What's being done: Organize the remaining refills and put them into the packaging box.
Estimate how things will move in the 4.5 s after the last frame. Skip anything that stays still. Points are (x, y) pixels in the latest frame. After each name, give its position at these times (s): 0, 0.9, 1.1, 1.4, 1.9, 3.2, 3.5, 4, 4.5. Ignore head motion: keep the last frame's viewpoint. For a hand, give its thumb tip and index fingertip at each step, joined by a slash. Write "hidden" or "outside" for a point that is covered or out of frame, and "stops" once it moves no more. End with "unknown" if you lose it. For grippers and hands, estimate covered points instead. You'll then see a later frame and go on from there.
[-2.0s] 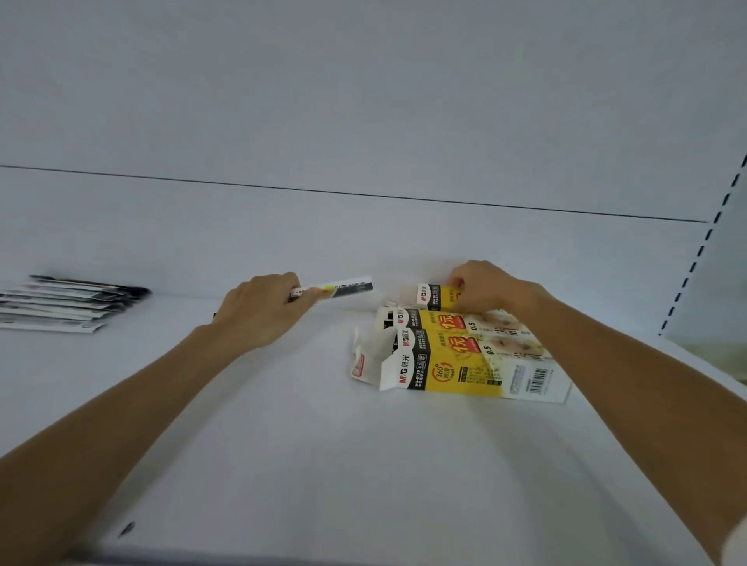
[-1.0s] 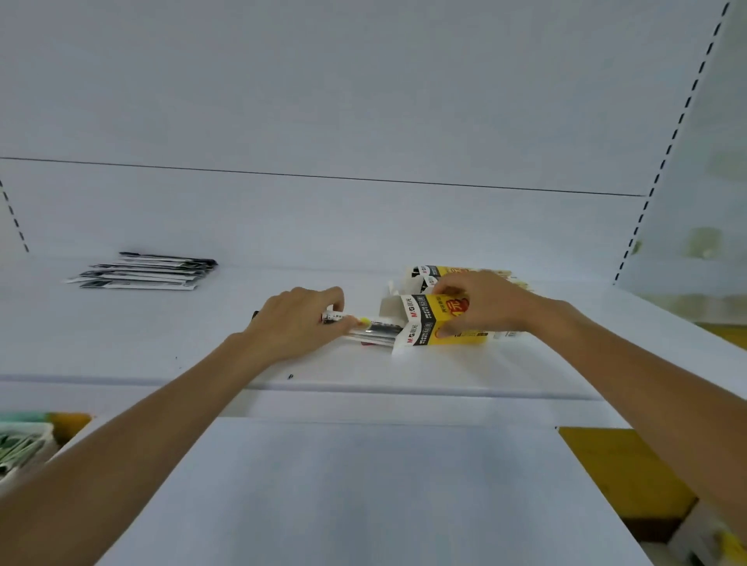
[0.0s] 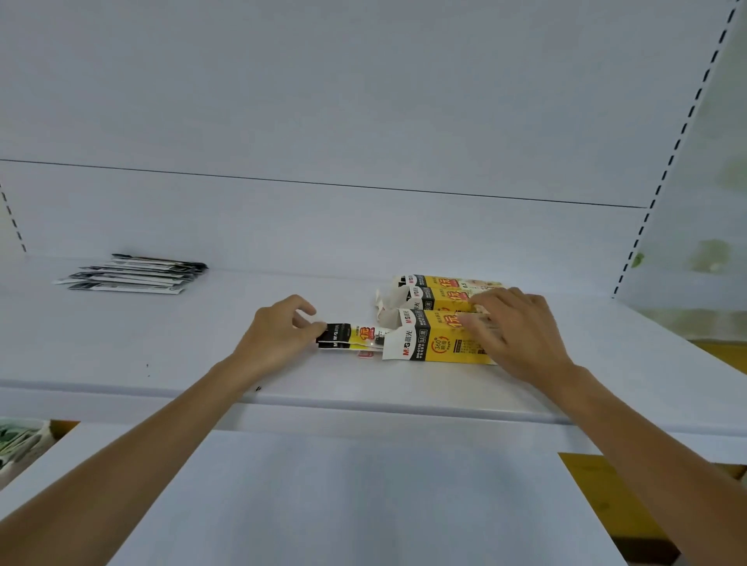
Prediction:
yellow refill packaging box: (449, 337) (455, 336) (457, 336) (463, 333) (469, 336) stops
left hand: (323, 320)/(320, 317) (382, 348)/(399, 355) (395, 345)/(394, 359) (412, 341)/(407, 328) (317, 328)/(307, 296) (71, 277)/(81, 266) (76, 279)/(82, 274) (63, 255)/(78, 262) (46, 252)/(56, 247)
right hand: (460, 316)/(466, 307) (517, 303)/(512, 315) (525, 311)/(525, 312) (524, 310)/(527, 314) (384, 248)/(389, 206) (145, 276)/(156, 275) (149, 274)/(149, 265) (113, 277)/(118, 264) (120, 284)/(126, 285)

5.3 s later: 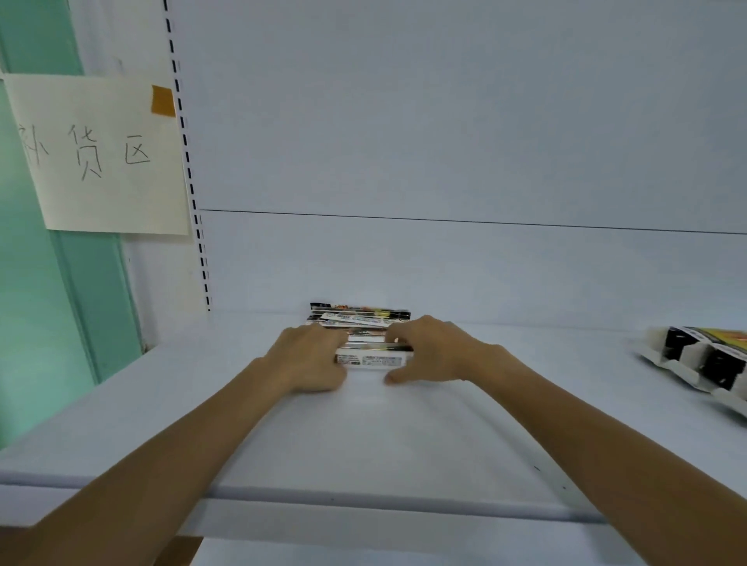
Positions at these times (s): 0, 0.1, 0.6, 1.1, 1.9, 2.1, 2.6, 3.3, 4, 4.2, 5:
bunch of packaged pen refills: (371, 354) (367, 350) (360, 347) (480, 348) (701, 395) (717, 402) outside hidden hidden hidden hidden
left hand: (340, 360)/(344, 352) (338, 364)/(338, 352) (363, 341)/(361, 318) (519, 364)/(479, 353) outside/(713, 375) outside/(734, 387) outside outside outside (671, 392)/(656, 367) (273, 341)/(279, 316)
right hand: (384, 375)/(390, 349) (395, 365)/(403, 349) (405, 304)/(400, 315) (510, 352)/(503, 327) outside outside outside outside outside outside (320, 277)/(322, 235)

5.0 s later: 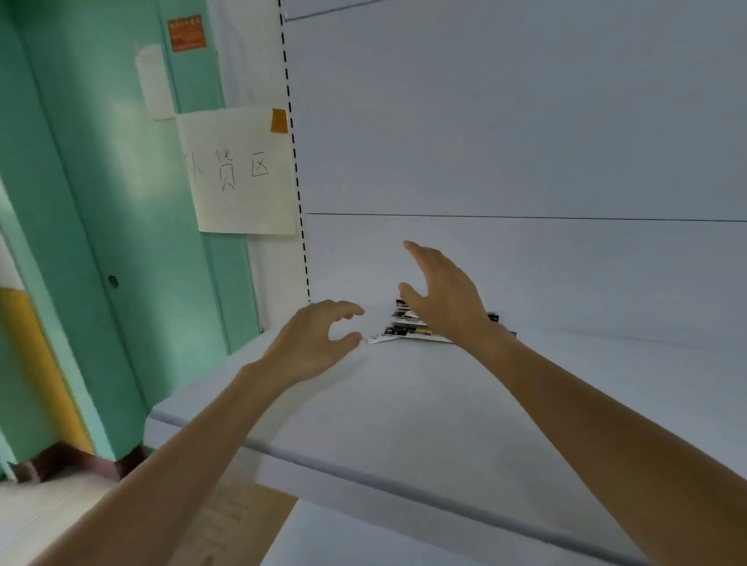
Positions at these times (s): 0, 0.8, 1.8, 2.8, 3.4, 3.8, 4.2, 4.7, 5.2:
bunch of packaged pen refills: hidden (429, 321) (373, 319) (400, 343) (569, 371) outside outside outside outside
left hand: (358, 334)/(364, 312) (389, 333)/(400, 319) (382, 343)/(376, 345) (400, 333)/(401, 324) (610, 381)/(576, 357) outside outside outside outside
right hand: (403, 278)/(407, 237) (464, 325)/(466, 326) (450, 339)/(449, 339) (412, 362)/(422, 329) (638, 344)/(624, 349) outside outside outside outside

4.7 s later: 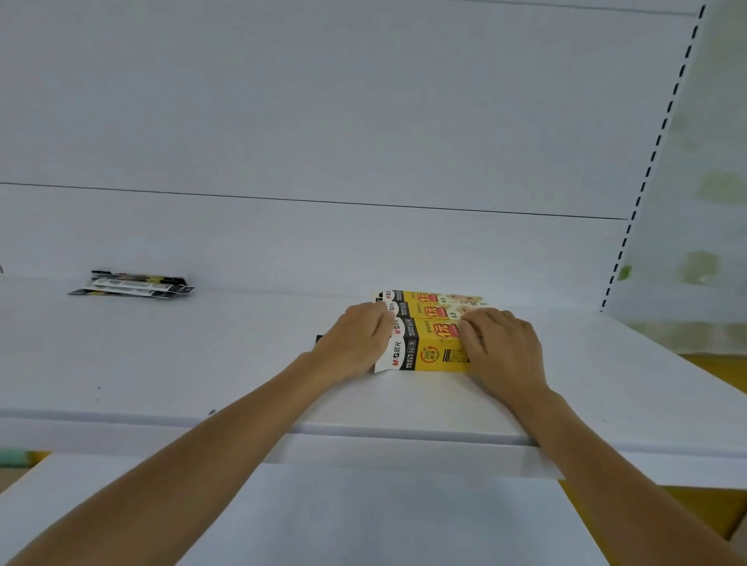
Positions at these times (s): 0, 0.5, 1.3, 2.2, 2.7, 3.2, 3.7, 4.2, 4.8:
bunch of packaged pen refills: hidden hidden hidden hidden hidden (137, 290) (133, 300) (109, 303) (47, 258)
left hand: (387, 310)/(377, 335) (313, 321)/(314, 328) (352, 341)/(384, 346) (22, 363)/(45, 338) outside (97, 282)/(125, 271) (101, 293)/(101, 293) (81, 305)/(92, 301) (8, 270)/(14, 276)
right hand: (465, 325)/(464, 331) (464, 327)/(464, 329) (457, 325)/(455, 323) (160, 265)/(137, 221) (81, 289)/(71, 269) (189, 279)/(198, 265) (172, 289)/(170, 283) (149, 279)/(154, 280) (143, 276)/(137, 279)

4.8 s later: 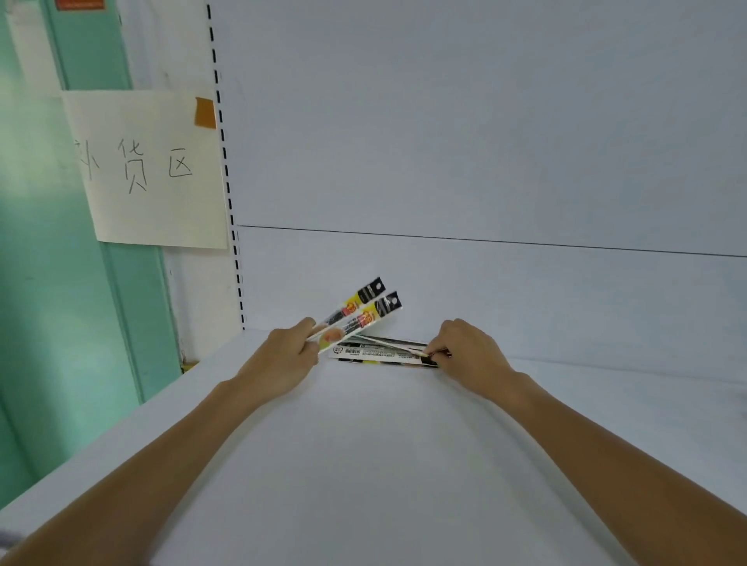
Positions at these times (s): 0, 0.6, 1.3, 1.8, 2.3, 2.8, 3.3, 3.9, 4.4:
bunch of packaged pen refills: (341, 323) (380, 321) (429, 333) (441, 366) (425, 387) (557, 421) outside outside outside
left hand: (310, 340)/(312, 346) (370, 344)/(372, 351) (432, 361)/(432, 365) (411, 381)/(420, 311) (408, 387)/(398, 395) (593, 429)/(555, 412) outside outside outside
right hand: (438, 344)/(421, 345) (437, 314)/(419, 312) (402, 333)/(423, 331) (423, 380)/(426, 374) (489, 342)/(501, 383) (630, 384)/(641, 413) outside outside outside

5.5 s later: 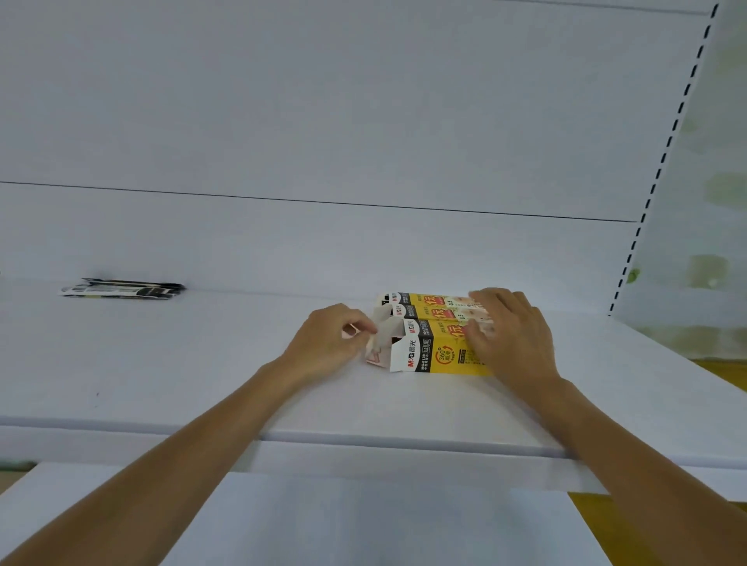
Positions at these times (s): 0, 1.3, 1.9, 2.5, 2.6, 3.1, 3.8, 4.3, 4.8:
bunch of packaged pen refills: hidden (79, 284) (103, 282) (43, 273) (38, 274) (21, 272) (19, 275) (14, 274) (12, 269)
packaged pen refill: hidden hidden (129, 297) (102, 291) (110, 292) (110, 283) (47, 246) (79, 272) (89, 260)
left hand: (363, 334)/(378, 336) (54, 261)/(63, 268) (99, 290)/(100, 295) (59, 284)/(54, 286) (53, 280)/(55, 284) (47, 274)/(45, 281) (42, 278)/(57, 272) (37, 287)/(32, 288) (31, 256)/(61, 262)
right hand: (473, 322)/(473, 305) (150, 260)/(167, 229) (152, 290)/(165, 273) (134, 265)/(138, 265) (148, 268)/(149, 268) (138, 260)/(145, 264) (25, 288)/(19, 281) (83, 296)/(81, 261) (77, 264)/(89, 274)

